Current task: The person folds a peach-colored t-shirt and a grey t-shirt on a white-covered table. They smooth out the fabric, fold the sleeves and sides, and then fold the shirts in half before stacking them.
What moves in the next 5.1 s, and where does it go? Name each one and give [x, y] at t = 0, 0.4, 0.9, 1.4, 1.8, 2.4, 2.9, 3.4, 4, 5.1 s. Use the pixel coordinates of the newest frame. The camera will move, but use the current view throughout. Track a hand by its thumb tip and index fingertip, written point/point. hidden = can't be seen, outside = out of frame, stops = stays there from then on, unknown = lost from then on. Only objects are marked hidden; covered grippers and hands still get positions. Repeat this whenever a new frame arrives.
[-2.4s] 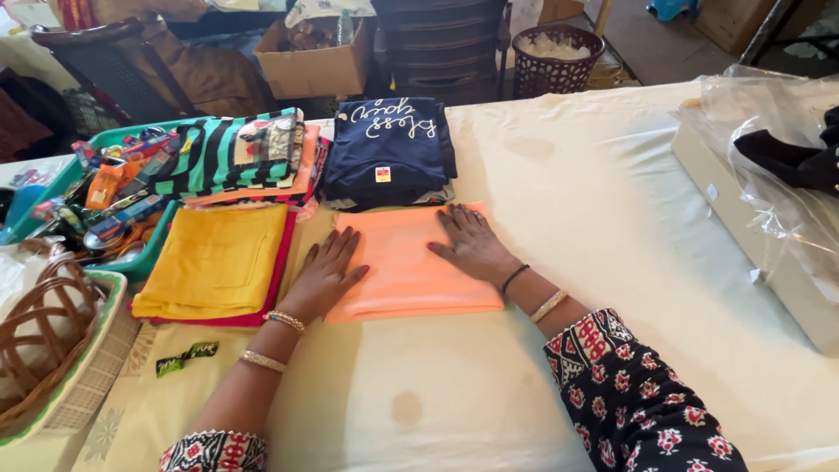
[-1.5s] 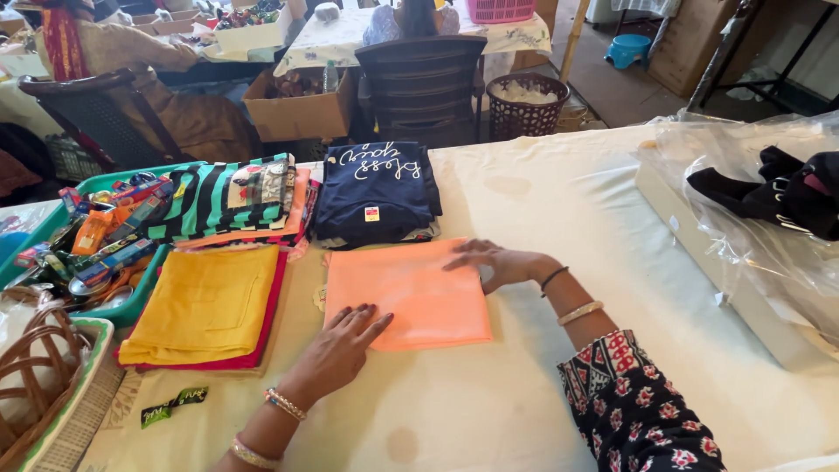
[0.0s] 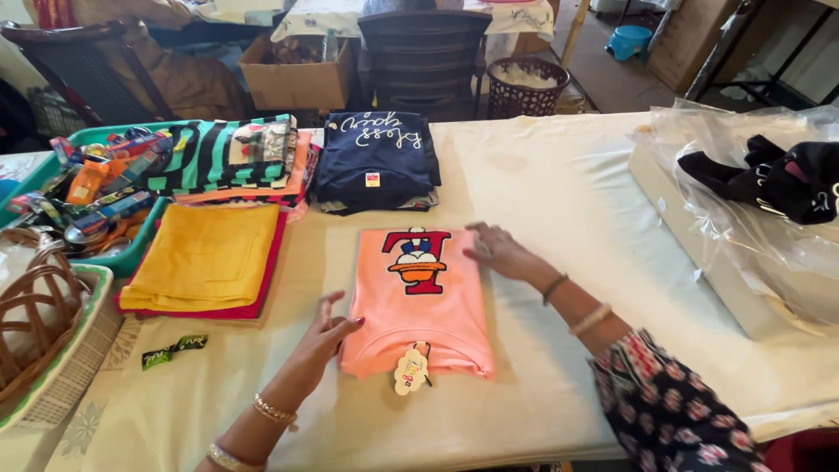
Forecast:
peach t-shirt with cartoon duck print: [417, 302] [420, 301] [417, 305] [403, 197] [370, 161] [370, 159] [364, 157] [357, 134] stops
left hand: [358, 320]/[350, 299] [377, 320]/[375, 273] [376, 320]/[375, 272] [356, 200]/[360, 147] [336, 165]/[333, 134] [384, 158]/[380, 140] [351, 166]/[333, 155] [432, 236]/[428, 210] [549, 334]/[548, 295] unknown
right hand: [463, 253]/[467, 224] [454, 301]/[467, 254] [447, 308]/[446, 266] [439, 196]/[435, 140] [400, 161]/[405, 128] [399, 185]/[404, 168] [401, 191]/[403, 164] [499, 243]/[505, 215] [705, 372]/[695, 359] outside

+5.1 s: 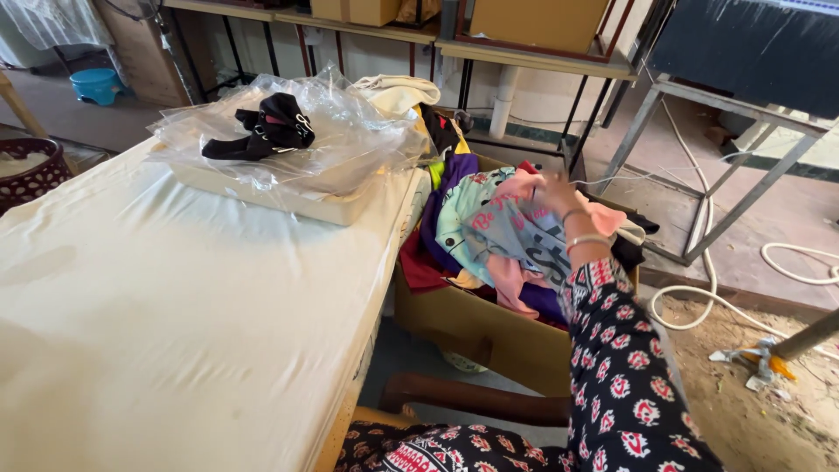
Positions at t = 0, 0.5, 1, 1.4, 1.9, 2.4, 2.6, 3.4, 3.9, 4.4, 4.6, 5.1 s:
grey t-shirt with lettering: [527, 239] [529, 247] [429, 114] outside outside outside outside [129, 405] [135, 393] [112, 394] [104, 394] [69, 387]
salmon-pink garment with white patch: [557, 201] [574, 220] [574, 220] [574, 220] hidden hidden hidden hidden hidden hidden hidden hidden
right hand: [528, 199]/[541, 181] [512, 220]/[520, 214] [415, 26]/[410, 23] [54, 268]/[54, 258] [124, 346]/[83, 317] [172, 246]/[126, 236] [185, 192]/[164, 179] [189, 220]/[200, 218] [248, 245]/[229, 236] [279, 286]/[258, 247] [308, 310]/[280, 285] [306, 265]/[298, 264]

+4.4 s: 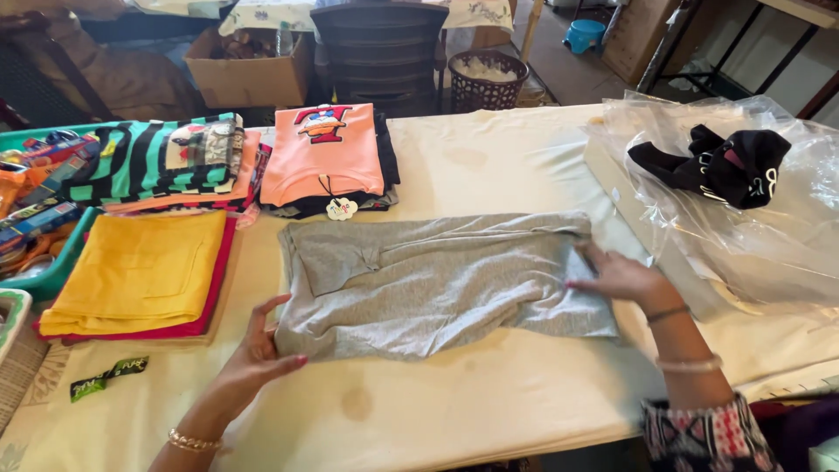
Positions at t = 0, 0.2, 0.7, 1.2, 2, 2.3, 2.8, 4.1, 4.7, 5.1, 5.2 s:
grey t-shirt with lettering: [443, 286] [443, 284] [439, 275] [434, 307] [428, 304] [438, 302] [437, 304] [433, 295] [426, 305] stops
left hand: [302, 352]/[289, 295] [326, 363]/[328, 293] [272, 293]/[270, 283] [293, 244]/[278, 230] [275, 229]/[261, 225] [334, 292]/[323, 273] [295, 249]/[286, 250] [351, 247]/[344, 227] [340, 298]/[348, 250] [312, 286]/[312, 275] [309, 291]/[307, 279]
right hand: [565, 284]/[578, 238] [570, 326]/[567, 284] [608, 294]/[601, 286] [541, 217]/[545, 205] [558, 217]/[565, 200] [552, 231]/[557, 199] [586, 211]/[587, 197] [535, 232]/[536, 214] [548, 214]/[550, 204] [548, 218]/[555, 202] [550, 215]/[556, 202]

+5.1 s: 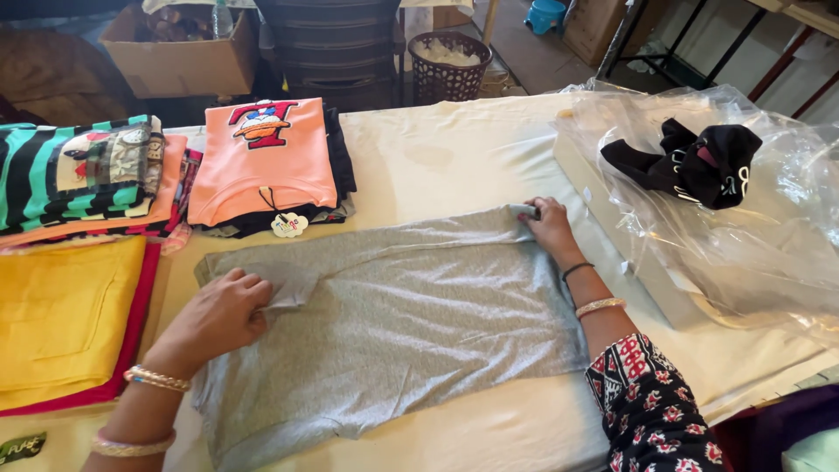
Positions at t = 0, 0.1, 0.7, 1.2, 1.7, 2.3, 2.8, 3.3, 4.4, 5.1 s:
left hand: [261, 318]/[260, 304] [258, 324]/[256, 309] [224, 246]/[212, 243] [264, 253]/[251, 247] [303, 295]/[296, 249] [263, 318]/[235, 274] [238, 336]/[243, 315] [252, 275]/[252, 270] [248, 248]/[244, 242] [315, 292]/[317, 253]
right hand: [520, 217]/[526, 201] [521, 215]/[527, 201] [520, 206]/[529, 198] [516, 217]/[504, 197] [497, 234]/[504, 204] [531, 251]/[543, 214] [580, 341]/[566, 291] [450, 319]/[425, 276] [309, 318]/[293, 295] [372, 284]/[366, 239]

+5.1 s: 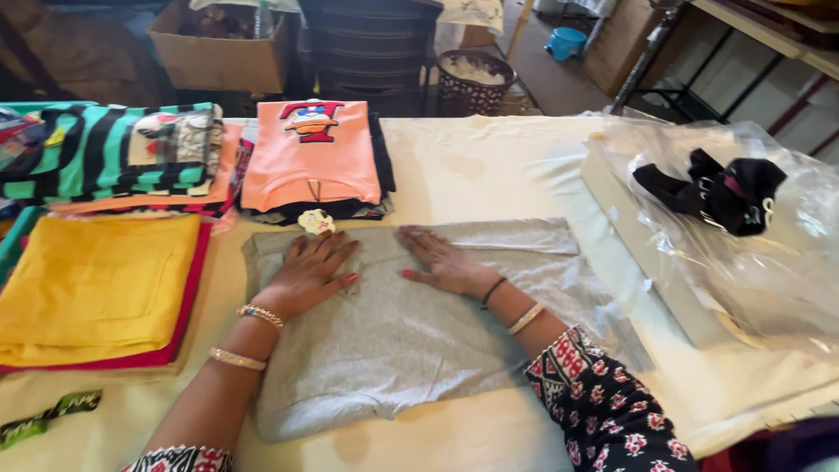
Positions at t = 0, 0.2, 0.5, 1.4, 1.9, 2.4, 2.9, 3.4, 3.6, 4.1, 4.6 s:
grey t-shirt with lettering: [433, 319] [433, 319] [433, 319] [433, 319] [432, 308] [434, 307] [429, 286] [424, 284] [426, 273] [424, 276] [432, 283]
left hand: [351, 280]/[356, 243] [350, 280]/[354, 242] [348, 280]/[351, 242] [285, 448]/[286, 384] [267, 389]/[266, 376] [290, 410]/[304, 370] [297, 309]/[290, 297] [311, 292]/[308, 284] [304, 229]/[294, 222] [275, 311]/[260, 306] [261, 335]/[265, 330]
right hand: [406, 277]/[401, 235] [468, 259]/[473, 223] [539, 247]/[552, 218] [618, 375]/[615, 334] [620, 346]/[619, 339] [591, 364]/[596, 351] [578, 360]/[569, 327] [564, 351]/[577, 331] [567, 332]/[578, 325] [577, 338]/[583, 334] [614, 263]/[596, 257]

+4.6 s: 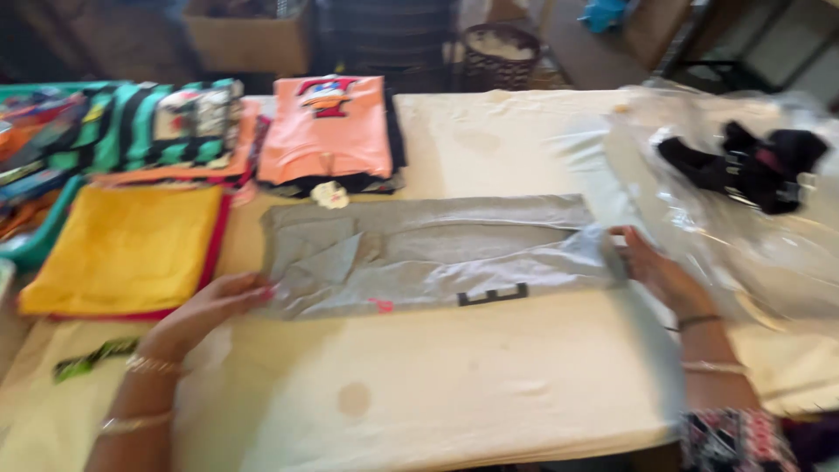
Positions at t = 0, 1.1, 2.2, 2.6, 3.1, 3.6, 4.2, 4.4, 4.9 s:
left hand: [267, 300]/[272, 296] [286, 278]/[282, 252] [301, 231]/[289, 233] [349, 320]/[345, 308] [294, 298]/[295, 312] [301, 318]/[297, 286] [286, 325]/[297, 318] [281, 326]/[299, 318] [277, 327]/[288, 317]
right hand: [621, 241]/[604, 235] [591, 257]/[591, 238] [556, 266]/[547, 249] [453, 254]/[441, 238] [343, 237]/[340, 229] [394, 276]/[384, 276] [367, 257]/[368, 247] [363, 250]/[360, 235] [355, 296]/[333, 287]

